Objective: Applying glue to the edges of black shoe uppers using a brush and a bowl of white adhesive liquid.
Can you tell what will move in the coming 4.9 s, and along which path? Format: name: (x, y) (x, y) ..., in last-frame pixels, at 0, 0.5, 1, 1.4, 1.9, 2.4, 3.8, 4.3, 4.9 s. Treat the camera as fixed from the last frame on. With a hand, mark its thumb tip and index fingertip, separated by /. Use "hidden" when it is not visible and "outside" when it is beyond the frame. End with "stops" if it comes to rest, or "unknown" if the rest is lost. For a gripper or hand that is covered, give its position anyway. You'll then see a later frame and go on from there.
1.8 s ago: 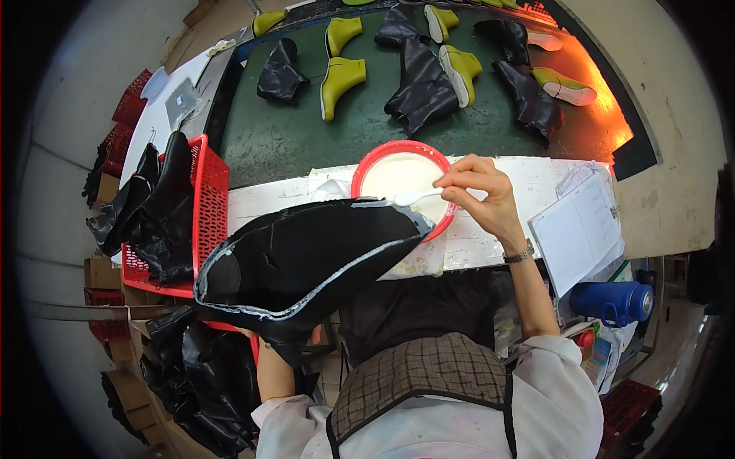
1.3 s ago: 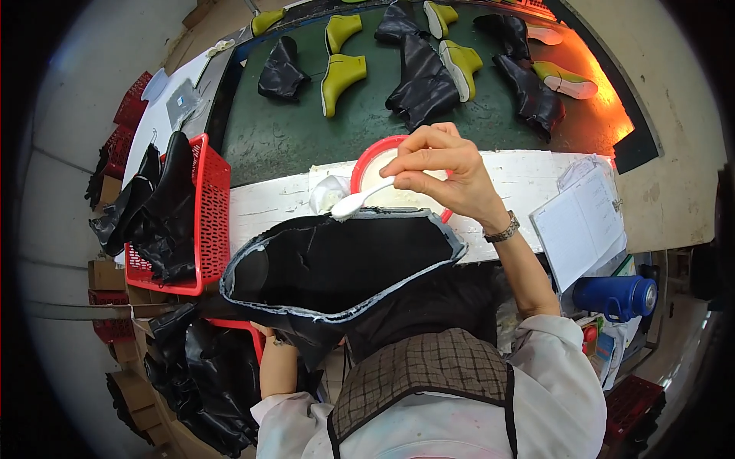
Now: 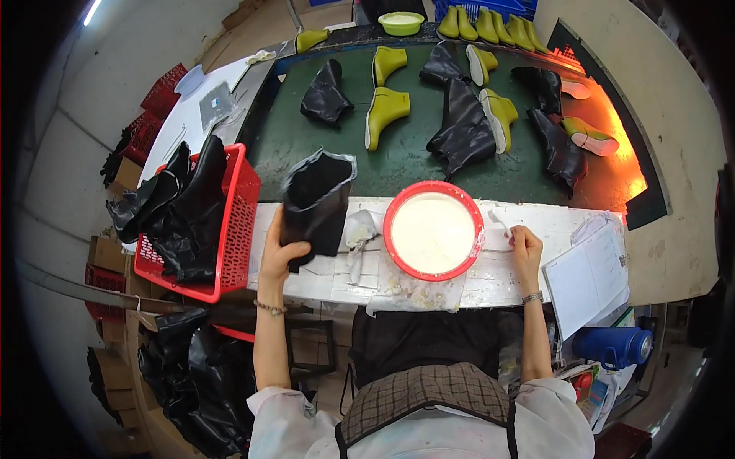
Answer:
white glue brush: (502, 225) (496, 236) (480, 243) (480, 240) (478, 223) (480, 223) (509, 229) (485, 234) (486, 238)
black shoe upper: (316, 209) (339, 158) (337, 162) (337, 162) (351, 143) (399, 131) (375, 149) stops
black shoe upper: (201, 193) (201, 193) hidden hidden hidden hidden (184, 161) (309, 249) (323, 267)
black shoe upper: (325, 95) (325, 95) (325, 88) (362, 74) stops
left hand: (308, 249)/(297, 200) (322, 198)/(325, 164) (303, 101)/(299, 111) (312, 166)/(307, 135) (341, 173)/(317, 149) (349, 86)/(343, 56) (175, 205)/(160, 185) (303, 246)/(284, 221) (319, 242)/(319, 231)
right hand: (513, 229)/(507, 236) (510, 231)/(505, 242) (498, 240)/(494, 244) (498, 239)/(496, 240) (496, 226)/(493, 225) (496, 221)/(495, 224) (522, 230)/(515, 228) (497, 239)/(500, 234) (500, 250)/(501, 244)

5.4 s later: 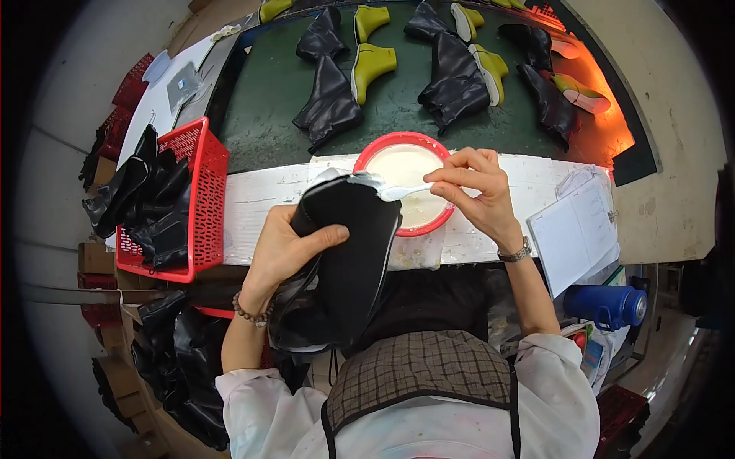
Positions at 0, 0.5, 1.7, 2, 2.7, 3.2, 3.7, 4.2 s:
white glue brush: (410, 190) (426, 189) (413, 194) (440, 158) (430, 204) (413, 224) (447, 168) (452, 195)
black shoe upper: (339, 262) (306, 204) (322, 177) (368, 194) (362, 138) (355, 130) (324, 218) (331, 229)
left hand: (346, 235)/(344, 227) (285, 169)/(279, 169) (314, 239)/(302, 202) (342, 254)/(333, 217) (353, 201)/(331, 161) (342, 190)/(329, 153) (274, 259)/(276, 242) (274, 257)/(274, 222)
right hand: (431, 194)/(430, 182) (443, 198)/(442, 186) (440, 201)/(441, 191) (456, 172)/(459, 164) (455, 213)/(457, 197) (439, 232)/(441, 219) (462, 177)/(465, 169) (466, 196)/(467, 185)

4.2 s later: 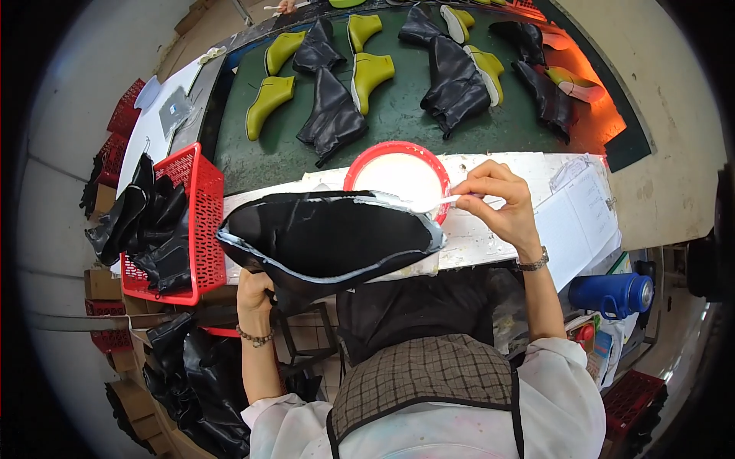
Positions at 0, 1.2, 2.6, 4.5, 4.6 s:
white glue brush: (442, 201) (384, 204) (469, 212) (442, 191) (442, 198)
black shoe upper: (327, 243) (399, 279) (227, 103) (242, 142) (242, 142)
black shoe upper: (121, 213) (121, 213) (121, 213) (294, 230) (292, 234)
left hand: (274, 275)/(271, 240) (329, 290)/(346, 261) (222, 129)/(213, 116) (296, 233)/(283, 200) (292, 232)/(274, 201)
right hand: (456, 201)/(456, 190) (411, 197)/(408, 180) (486, 192)/(480, 208) (461, 194)/(463, 187) (457, 205)/(461, 196)

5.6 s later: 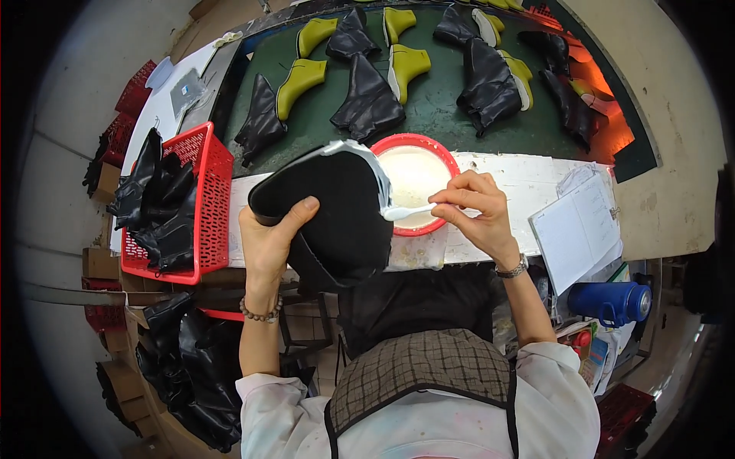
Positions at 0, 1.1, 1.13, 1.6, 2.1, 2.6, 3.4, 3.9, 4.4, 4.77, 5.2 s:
white glue brush: (413, 210) (451, 184) (449, 182) (443, 149) (440, 168) (423, 221) (445, 176) (425, 189) (397, 180) (382, 179) (474, 185)
black shoe upper: (327, 216) (289, 193) (295, 193) (379, 207) (368, 183) (336, 138) (315, 219) (332, 247) (400, 257) (416, 256) (274, 142)
left hand: (314, 200)/(308, 188) (281, 256)/(270, 210) (283, 255)/(274, 209) (359, 271)/(333, 233) (358, 250)/(323, 213) (351, 210)/(303, 192) (270, 249)/(260, 224) (276, 253)/(280, 224) (347, 258)/(354, 230) (352, 282)/(370, 250) (274, 214)/(286, 185)
right hand: (436, 209)/(436, 195) (470, 195)/(472, 191) (470, 192)/(472, 188) (461, 164)/(462, 155) (460, 183)/(461, 173) (450, 225)/(453, 207) (466, 180)/(465, 174) (452, 186)/(448, 175) (430, 174)/(423, 161) (418, 162)/(413, 150) (492, 176)/(491, 190)

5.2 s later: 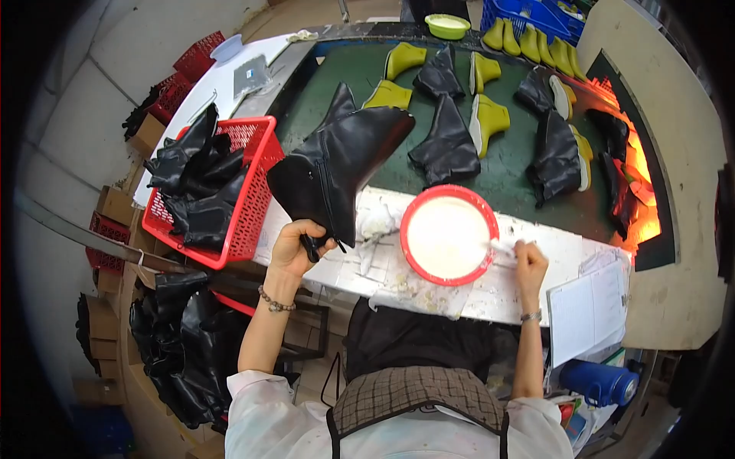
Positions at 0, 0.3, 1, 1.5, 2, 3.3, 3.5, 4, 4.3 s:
white glue brush: (503, 248) (493, 257) (495, 276) (493, 267) (494, 264) (491, 265) (493, 257) (506, 251) (493, 254)
black shoe upper: (339, 106) (339, 106) (339, 106) (339, 106) (347, 115) (366, 136) stops
black shoe upper: (339, 166) (330, 100) (351, 61) (368, 71) stops
left hand: (317, 230)/(334, 206) (320, 140)/(322, 138) (359, 76)/(350, 66) (329, 124)/(321, 109) (362, 146)/(365, 127) (342, 126)/(336, 117) (317, 186)/(299, 171) (247, 164)/(245, 147) (176, 181)/(171, 161)
right hand: (521, 243)/(517, 256) (512, 251)/(505, 261) (516, 261)/(506, 272) (511, 255)/(502, 266) (514, 253)/(503, 264) (510, 255)/(504, 266) (508, 251)/(503, 262) (521, 248)/(514, 260) (512, 247)/(505, 260)

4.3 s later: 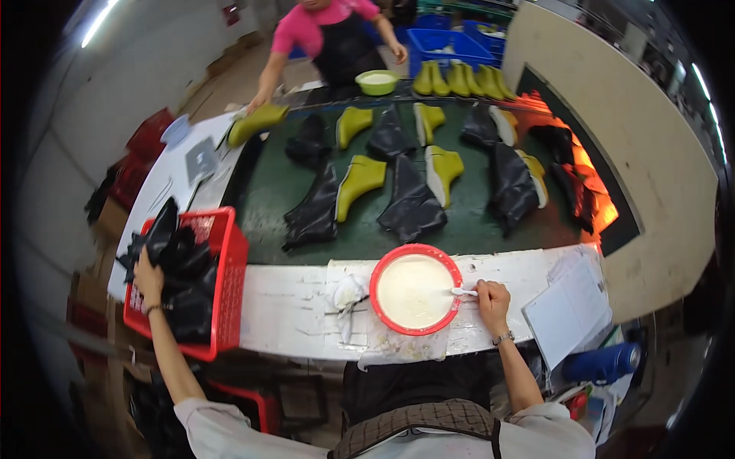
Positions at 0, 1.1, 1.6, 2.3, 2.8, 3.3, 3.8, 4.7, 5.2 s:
white glue brush: (464, 291) (455, 276) (448, 289) (431, 292) (428, 297) (451, 290) (452, 288) (432, 282) (422, 323)
black shoe upper: (150, 239) (303, 314) (291, 328) (373, 362) (338, 311) (313, 309) (291, 301) (379, 289) (369, 257)
left hand: (147, 270)/(138, 251) (317, 314)/(278, 275) (296, 309)/(293, 291) (384, 332)/(378, 328) (324, 276)/(320, 274) (324, 357)/(287, 299) (287, 348)/(281, 306) (363, 337)/(349, 304) (358, 296)/(346, 267)
right hand: (481, 281)/(476, 293) (472, 289)/(473, 279) (463, 292)/(465, 288) (454, 295)/(454, 283) (450, 299)/(450, 289) (464, 295)/(468, 290) (468, 292)/(472, 287) (453, 289)/(456, 278) (442, 325)/(443, 314)

